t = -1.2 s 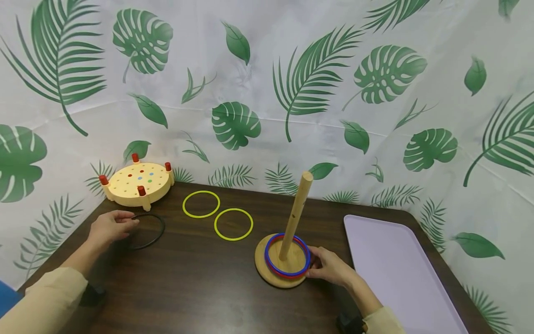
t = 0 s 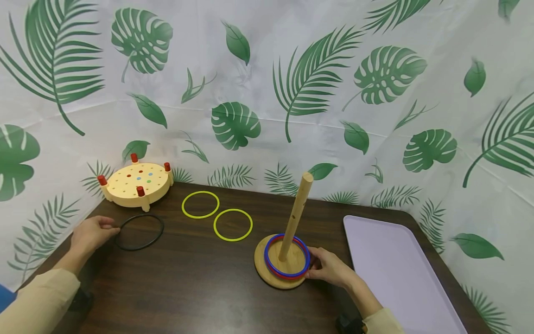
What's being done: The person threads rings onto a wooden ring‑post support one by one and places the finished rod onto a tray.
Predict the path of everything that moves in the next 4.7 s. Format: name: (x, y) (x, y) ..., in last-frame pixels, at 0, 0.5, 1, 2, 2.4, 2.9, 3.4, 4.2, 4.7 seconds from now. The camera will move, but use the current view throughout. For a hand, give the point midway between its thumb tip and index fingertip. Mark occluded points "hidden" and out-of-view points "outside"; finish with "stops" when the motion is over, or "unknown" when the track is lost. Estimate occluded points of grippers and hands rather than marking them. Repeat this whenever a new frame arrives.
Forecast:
black ring: (139, 233) (139, 236) (145, 239) (208, 208) (239, 194) (274, 191) (300, 197) (289, 241) (288, 245)
left hand: (117, 226) (120, 230) (129, 235) (196, 200) (221, 185) (254, 180) (279, 185) (274, 227) (274, 231)

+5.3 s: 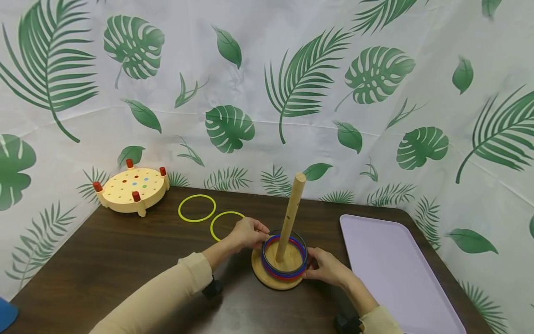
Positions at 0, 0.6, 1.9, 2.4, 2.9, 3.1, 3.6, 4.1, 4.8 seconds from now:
yellow ring: (229, 227) (229, 227) (229, 227) (229, 227) (229, 228) (230, 228) (229, 233) (227, 238) (235, 209)
left hand: (272, 237) (272, 238) (250, 230) (216, 223) (212, 227) (213, 227) (213, 228) (212, 231) (221, 209)

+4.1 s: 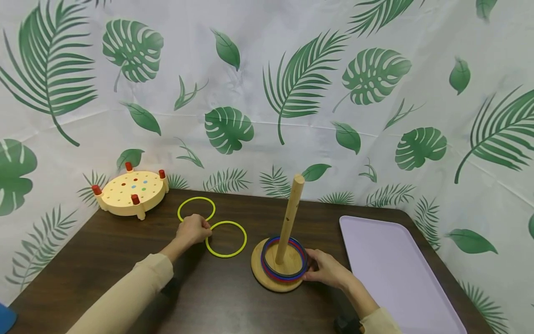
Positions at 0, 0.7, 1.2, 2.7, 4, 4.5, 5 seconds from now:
yellow ring: (226, 239) (234, 211) (252, 193) (288, 233) (286, 256) stops
left hand: (211, 233) (220, 211) (236, 193) (271, 225) (271, 244) (269, 245) (243, 233)

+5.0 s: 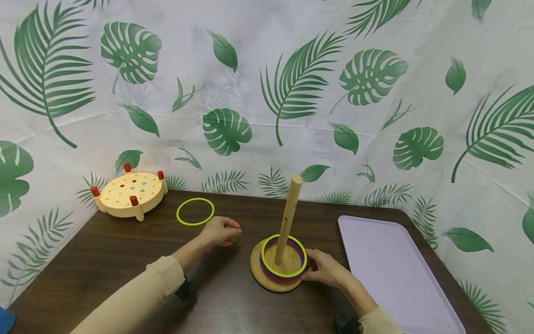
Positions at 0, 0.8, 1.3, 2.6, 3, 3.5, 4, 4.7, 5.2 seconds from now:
yellow ring: (195, 212) (195, 212) (195, 211) (195, 218) (196, 221) (202, 215) (224, 197) (260, 188) (284, 197)
left hand: (242, 231) (184, 216) (179, 215) (179, 219) (180, 223) (186, 218) (209, 200) (240, 188) (263, 193)

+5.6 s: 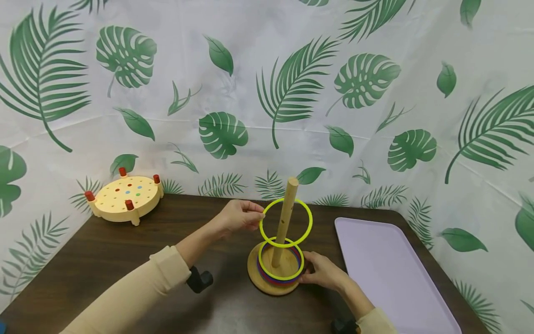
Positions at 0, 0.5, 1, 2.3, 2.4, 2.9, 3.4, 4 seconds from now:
yellow ring: (286, 223) (284, 243) (283, 253) (281, 256) stops
left hand: (265, 216) (265, 234) (266, 243) (264, 246) (263, 246) (262, 242) (264, 235) (278, 234)
right hand: (299, 272) (301, 273) (300, 273) (299, 271) (299, 272) (299, 272) (300, 271) (326, 256)

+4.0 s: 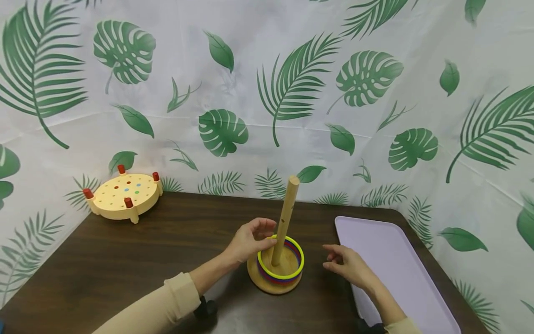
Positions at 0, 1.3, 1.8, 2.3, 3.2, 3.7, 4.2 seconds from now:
black ring: (280, 259) (280, 259) (280, 260) (278, 250) (272, 247) (267, 246) hidden
yellow ring: (280, 257) (280, 257) (280, 258) (279, 248) (273, 245) (267, 244) hidden
yellow ring: (280, 256) (280, 256) (280, 257) (279, 246) (273, 243) (267, 242) hidden
wooden ring post with red and blue rings: (279, 243) (279, 243) (279, 244) (275, 233) (269, 229) (265, 230) hidden
lavender tray: (390, 274) (390, 274) (384, 273) (361, 265) (275, 252) (263, 252) hidden
left hand: (278, 234) (285, 237) (284, 237) (280, 226) (275, 224) (271, 224) unknown
right hand: (326, 255) (430, 272) (431, 283) (406, 277) (318, 260) (305, 259) unknown

